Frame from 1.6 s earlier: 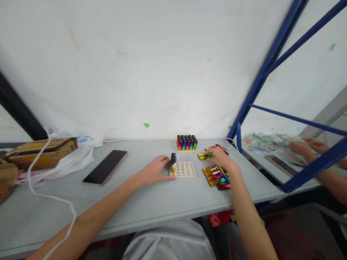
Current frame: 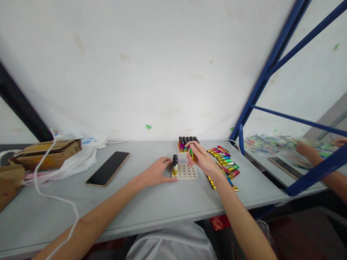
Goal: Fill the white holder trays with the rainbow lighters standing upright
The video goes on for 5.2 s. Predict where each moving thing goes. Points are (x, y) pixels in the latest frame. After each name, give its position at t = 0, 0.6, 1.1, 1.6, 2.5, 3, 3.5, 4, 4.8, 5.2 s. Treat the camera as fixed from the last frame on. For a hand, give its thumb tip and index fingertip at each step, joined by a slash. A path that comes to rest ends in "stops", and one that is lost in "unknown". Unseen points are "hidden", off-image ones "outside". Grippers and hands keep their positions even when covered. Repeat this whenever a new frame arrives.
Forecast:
green and gold lighter: (191, 154) (189, 157) (188, 157) (184, 161) (174, 171) stops
green and gold lighter: (207, 162) (207, 162) (207, 162) (207, 162) (207, 162) (207, 162) (203, 161) (191, 155) stops
right hand: (190, 144)/(187, 148) (186, 149)/(190, 161) (185, 147)/(190, 161) unknown

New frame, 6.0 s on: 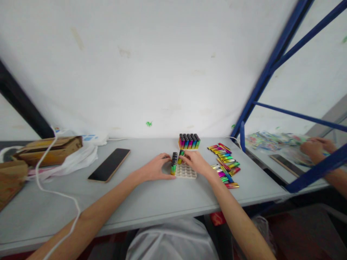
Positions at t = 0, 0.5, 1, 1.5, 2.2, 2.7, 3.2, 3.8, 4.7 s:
silver and gold lighter: hidden hidden hidden (213, 167) (208, 159) (201, 149) (196, 150) (193, 150) (182, 153)
right hand: (179, 157)/(183, 162) (179, 160)/(183, 163) (191, 154)/(190, 155) (218, 173)/(210, 165) (209, 164)/(208, 160) (200, 148)/(199, 150) (191, 142)/(190, 150) (187, 148)/(194, 157) (179, 152)/(180, 156)

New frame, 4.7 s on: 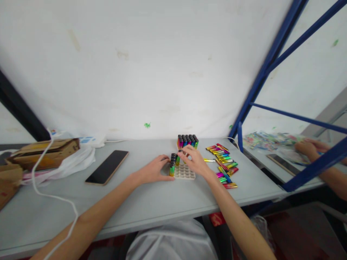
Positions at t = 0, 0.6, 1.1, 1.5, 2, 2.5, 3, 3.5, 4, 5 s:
silver and gold lighter: (181, 155) (179, 161) (178, 162) (178, 163) (178, 163) (178, 163) (178, 163) (178, 163) (178, 163) hidden
silver and gold lighter: (209, 160) (209, 160) (209, 160) (209, 160) (205, 158) (195, 149) (191, 153) (192, 150) (190, 149) (178, 164)
right hand: (178, 153)/(179, 157) (177, 158)/(177, 156) (177, 158)/(177, 156) (196, 147)/(195, 149) (207, 161)/(204, 159) (195, 148)/(194, 142) (187, 146)/(186, 151) (186, 148)/(192, 158) (184, 147)/(189, 155) (176, 161)/(176, 159)

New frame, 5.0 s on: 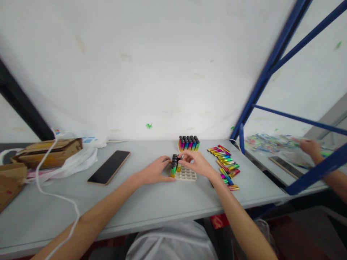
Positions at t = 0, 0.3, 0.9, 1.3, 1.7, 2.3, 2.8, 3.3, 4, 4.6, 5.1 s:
red and gold lighter: hidden hidden hidden hidden hidden (209, 148) (208, 145) (198, 147) (192, 155) (188, 154) (179, 169)
pile of rainbow lighters: (225, 167) (225, 167) (225, 167) (224, 169) (222, 167) (215, 162) stops
right hand: (178, 162)/(177, 160) (185, 155)/(185, 156) (220, 156)/(219, 150) (213, 156)/(209, 152) (216, 183)/(213, 167) (205, 153)/(206, 148) (208, 146)/(209, 147) (197, 142)/(196, 145) (189, 143)/(192, 158) (187, 146)/(185, 153) (177, 167)/(179, 167)

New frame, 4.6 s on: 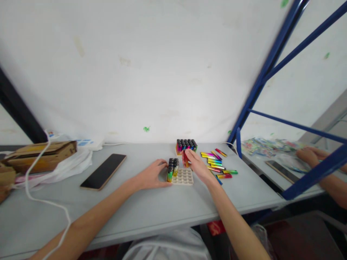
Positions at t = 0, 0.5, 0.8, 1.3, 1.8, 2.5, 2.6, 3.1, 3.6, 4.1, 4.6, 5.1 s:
red and gold lighter: (185, 158) (175, 174) stops
magenta and gold lighter: hidden hidden hidden hidden hidden (206, 154) (206, 154) (207, 155) (208, 157) (208, 156) (204, 152) (189, 153)
right hand: (184, 150)/(182, 157) (174, 172)/(176, 171) (177, 170)/(180, 168) (177, 176)/(179, 174) (174, 173)/(179, 173) (211, 159)/(207, 156) (211, 159)/(207, 157) (210, 158)/(207, 155) (209, 159)/(208, 156) (211, 156)/(209, 155) (207, 144)/(206, 144) (186, 149)/(183, 150)

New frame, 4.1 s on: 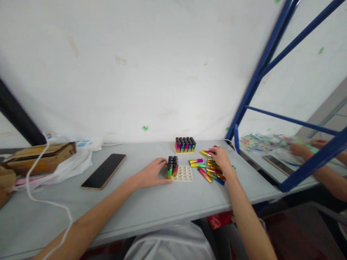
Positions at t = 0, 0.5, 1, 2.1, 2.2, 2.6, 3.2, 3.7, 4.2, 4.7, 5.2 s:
magenta and gold lighter: (207, 153) (203, 149) (187, 150) (186, 149) (186, 149) (179, 167) (176, 170) (175, 170) (171, 170) stops
purple and gold lighter: (214, 152) (214, 152) (214, 152) (214, 152) (214, 152) (214, 152) (214, 152) (214, 152) (214, 152) (206, 153) (199, 154)
right hand: (210, 153)/(208, 152) (206, 141)/(204, 141) (185, 146)/(182, 147) unknown

